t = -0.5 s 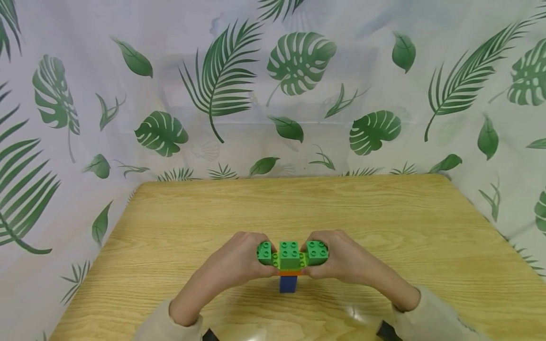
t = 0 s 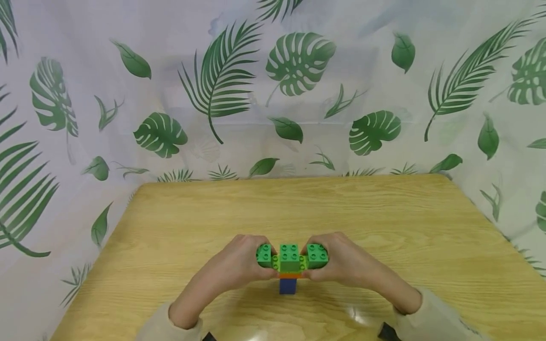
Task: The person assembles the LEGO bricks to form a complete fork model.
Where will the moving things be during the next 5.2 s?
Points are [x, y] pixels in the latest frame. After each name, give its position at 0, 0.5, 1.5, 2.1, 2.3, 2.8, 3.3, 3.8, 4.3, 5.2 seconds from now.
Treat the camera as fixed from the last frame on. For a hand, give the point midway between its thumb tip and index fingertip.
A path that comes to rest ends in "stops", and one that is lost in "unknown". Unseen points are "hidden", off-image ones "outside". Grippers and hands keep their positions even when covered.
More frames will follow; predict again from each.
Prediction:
green, orange and blue LEGO fork model: [289, 270] [289, 270] [290, 269] [289, 270] [289, 269] [290, 270] [290, 269] [290, 262] [288, 253] [286, 238]
left hand: [284, 259] [284, 260] [284, 251] [274, 247] [273, 247] [274, 247] [273, 246] [272, 236] [272, 223] [271, 208]
right hand: [308, 258] [308, 258] [309, 258] [308, 255] [312, 248] [325, 246] [325, 244] [324, 235] [322, 224] [316, 209]

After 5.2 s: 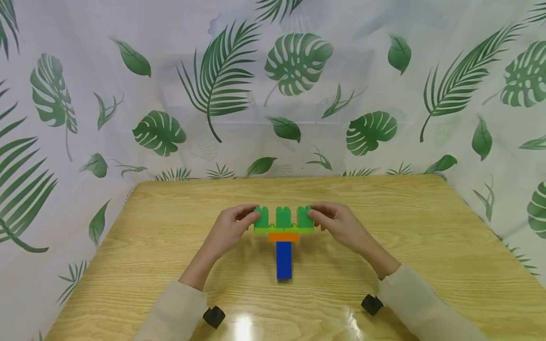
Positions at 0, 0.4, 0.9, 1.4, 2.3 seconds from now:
right hand: [313, 208] [309, 207] [305, 210] stops

